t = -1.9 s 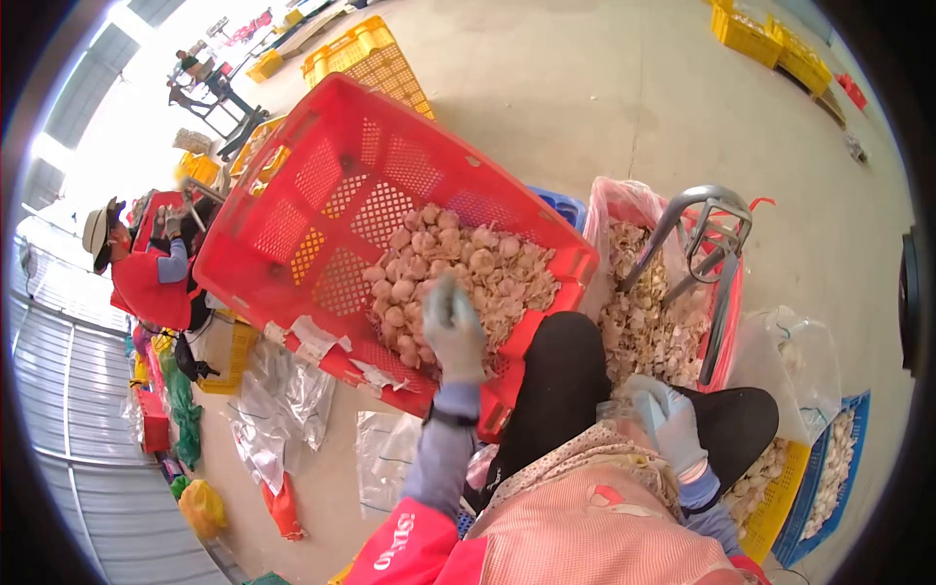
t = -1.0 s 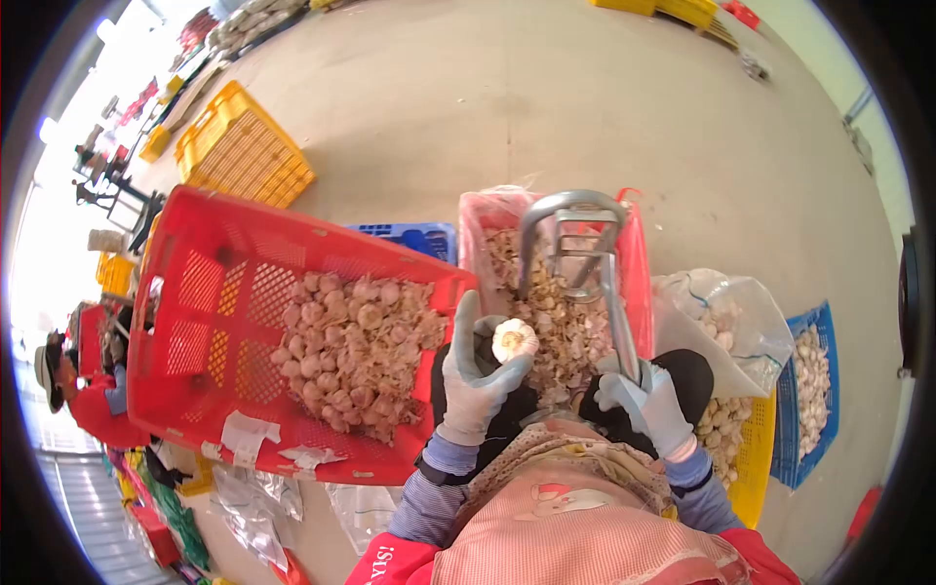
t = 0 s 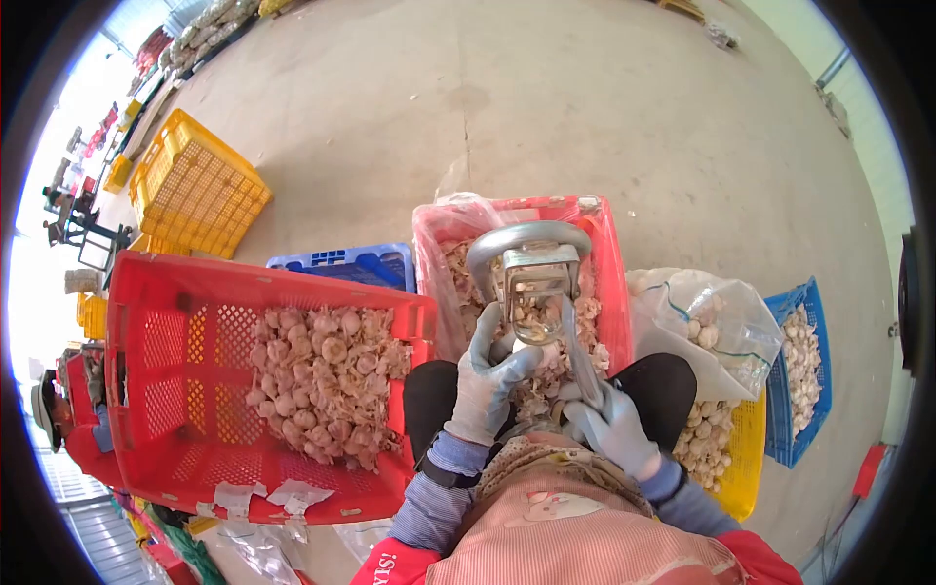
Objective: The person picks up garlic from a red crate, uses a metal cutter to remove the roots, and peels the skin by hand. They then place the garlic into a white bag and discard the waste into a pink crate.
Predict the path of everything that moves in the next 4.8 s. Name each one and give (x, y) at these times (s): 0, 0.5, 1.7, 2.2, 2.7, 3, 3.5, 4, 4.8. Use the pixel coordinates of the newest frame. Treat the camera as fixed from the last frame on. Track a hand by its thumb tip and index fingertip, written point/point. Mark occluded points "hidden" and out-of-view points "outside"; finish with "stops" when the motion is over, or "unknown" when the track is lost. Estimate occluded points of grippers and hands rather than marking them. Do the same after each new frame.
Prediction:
metal lever cutter: (541, 290) (544, 303) (537, 285) (546, 284) (553, 273) (553, 276) (542, 321) (556, 329) (544, 303)
garlic bulb: (532, 352) (567, 425) (528, 362) hidden hidden hidden hidden hidden hidden
garlic bulb: hidden hidden hidden hidden hidden hidden (523, 438) (578, 481) (520, 393)
left hand: (532, 354)/(498, 312) (547, 411)/(554, 424) (536, 363)/(532, 354) (635, 494)/(647, 453) (312, 371)/(294, 367) (307, 374)/(296, 373) (520, 454)/(512, 418) (550, 473)/(555, 486) (536, 400)/(515, 381)
right hand: (569, 411)/(574, 397) (574, 429)/(574, 402) (563, 383)/(577, 371) (574, 383)/(578, 372) (567, 376)/(567, 364) (566, 377)/(567, 369) (562, 469)/(569, 419) (578, 491)/(560, 461) (578, 385)/(578, 367)

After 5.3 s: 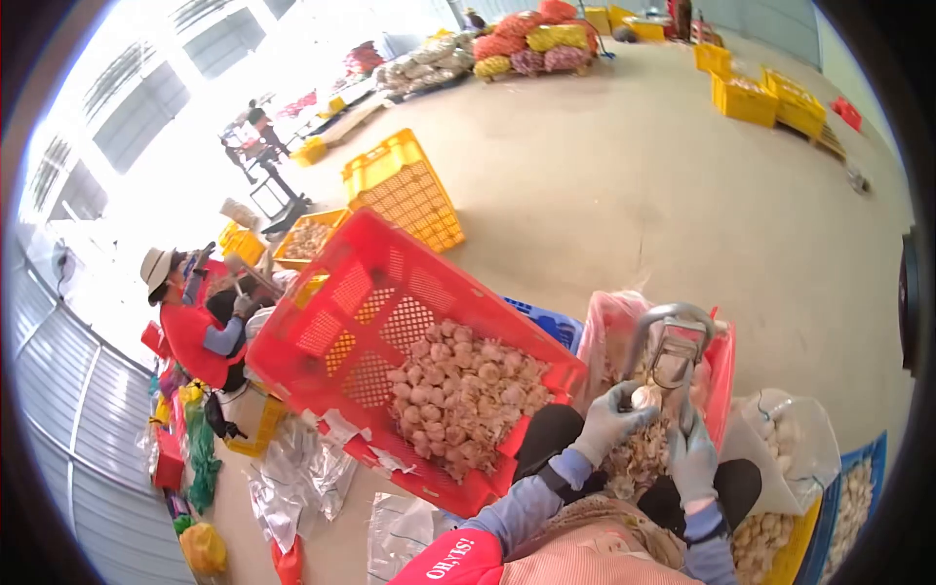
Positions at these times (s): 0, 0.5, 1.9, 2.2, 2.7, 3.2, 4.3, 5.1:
metal lever cutter: (673, 358) (674, 363) (682, 350) (683, 340) (681, 352) (681, 363) (676, 356) (678, 352)
garlic bulb: (646, 399) (675, 463) (655, 402) (659, 399) (659, 406) (735, 457) hidden hidden
garlic bulb: hidden hidden hidden hidden hidden hidden (497, 370) (659, 399)
left hand: (652, 409)/(642, 387) (660, 467)/(663, 445) (660, 415)/(649, 390) (669, 410)/(649, 391) (662, 418)/(655, 393) (645, 454)/(650, 450) (513, 371)/(505, 358) (668, 413)/(665, 400)
right hand: (679, 428)/(694, 411) (677, 471)/(677, 453) (678, 446)/(674, 446) (687, 442)/(681, 441) (678, 437)/(703, 407) (745, 465)/(728, 456) (669, 438)/(676, 433) (677, 459)/(676, 453)

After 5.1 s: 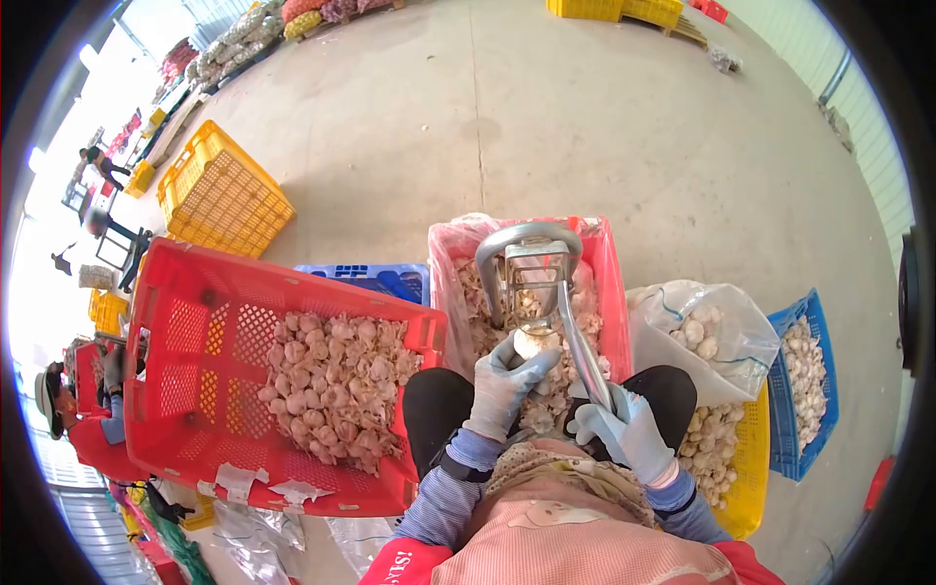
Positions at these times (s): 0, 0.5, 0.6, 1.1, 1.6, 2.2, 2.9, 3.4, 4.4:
metal lever cutter: (540, 284) (537, 276) (539, 279) (538, 292) (538, 292) (538, 292) (540, 290) (546, 318) (540, 293)
garlic bulb: (535, 341) (534, 338) (532, 350) (564, 421) (578, 429) (559, 438) (536, 438) (518, 382) (565, 431)
left hand: (552, 357)/(544, 338) (547, 347)/(544, 336) (542, 363)/(541, 352) (539, 420)/(546, 424) (563, 424)/(562, 407) (569, 456)/(560, 418) (553, 451)/(539, 402) (534, 391)/(520, 358) (542, 419)/(547, 398)
right hand: (583, 409)/(579, 398) (568, 373)/(584, 358) (578, 378)/(592, 346) (571, 437)/(575, 402) (582, 433)/(568, 427) (581, 424)/(569, 431) (572, 411)/(562, 415) (607, 399)/(586, 399) (589, 418)/(550, 413)

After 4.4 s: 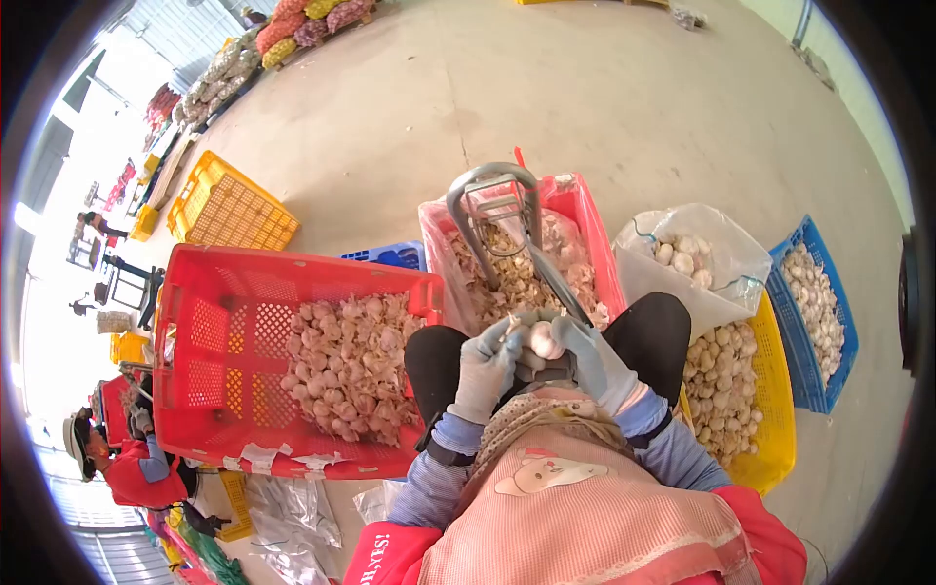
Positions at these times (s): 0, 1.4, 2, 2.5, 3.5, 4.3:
left hand: (521, 329)/(526, 315) (459, 320)/(444, 299) (489, 295)/(479, 285) (428, 346)/(413, 331) (443, 407)/(407, 397) (428, 408)/(411, 388)
right hand: (562, 317)/(529, 324) (658, 288)/(659, 277) (636, 281)/(636, 268) (640, 288)/(641, 272) (650, 285)/(652, 270) (692, 276)/(663, 275)

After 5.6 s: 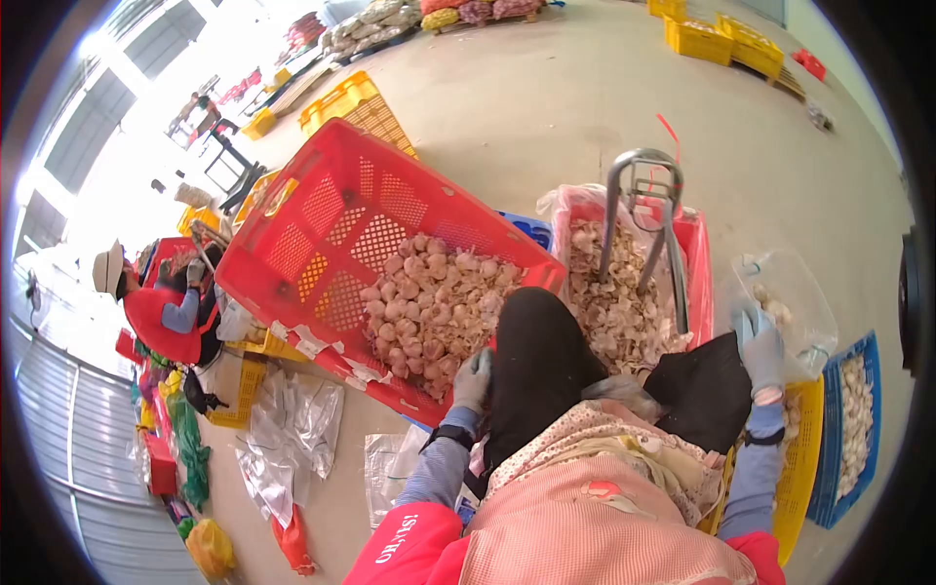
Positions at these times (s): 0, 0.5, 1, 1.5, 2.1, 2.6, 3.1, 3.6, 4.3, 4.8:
left hand: (485, 354)/(482, 346) (455, 276)/(459, 271) (420, 305)/(408, 301) (437, 334)/(422, 323) (481, 355)/(460, 346) (497, 363)/(484, 348) stops
right hand: (742, 314)/(746, 307) (739, 295)/(744, 290) (733, 282)/(740, 274) (739, 289)/(743, 285) (723, 304)/(725, 300) (722, 304)/(724, 306) (724, 305)/(724, 307) stops

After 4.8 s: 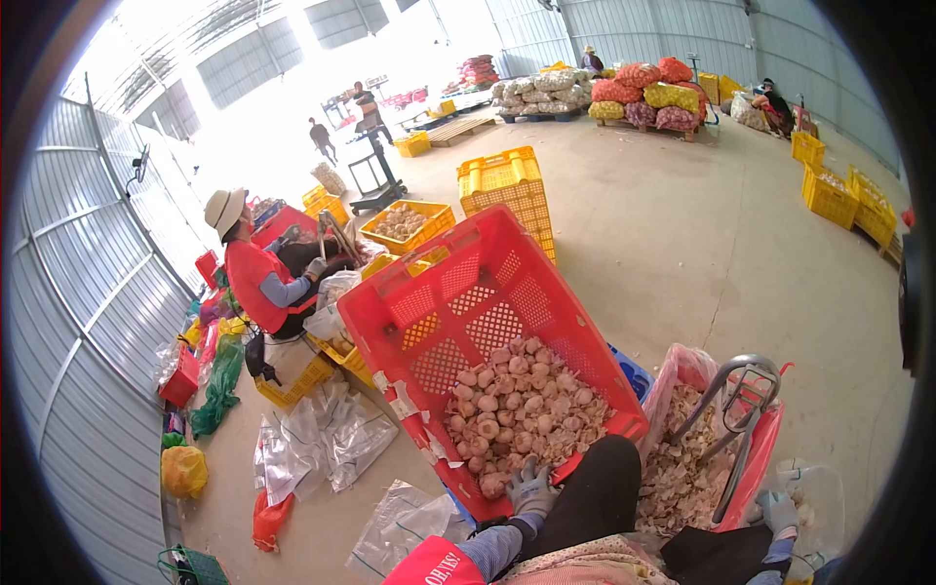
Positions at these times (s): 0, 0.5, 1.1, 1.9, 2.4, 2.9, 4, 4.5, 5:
left hand: (556, 485)/(550, 468) (561, 488)/(549, 467) (560, 488)/(549, 468) (557, 486)/(551, 467) (558, 486)/(550, 466) (559, 487)/(550, 467) (559, 486)/(549, 467) (554, 492)/(545, 470) (551, 497)/(536, 485)

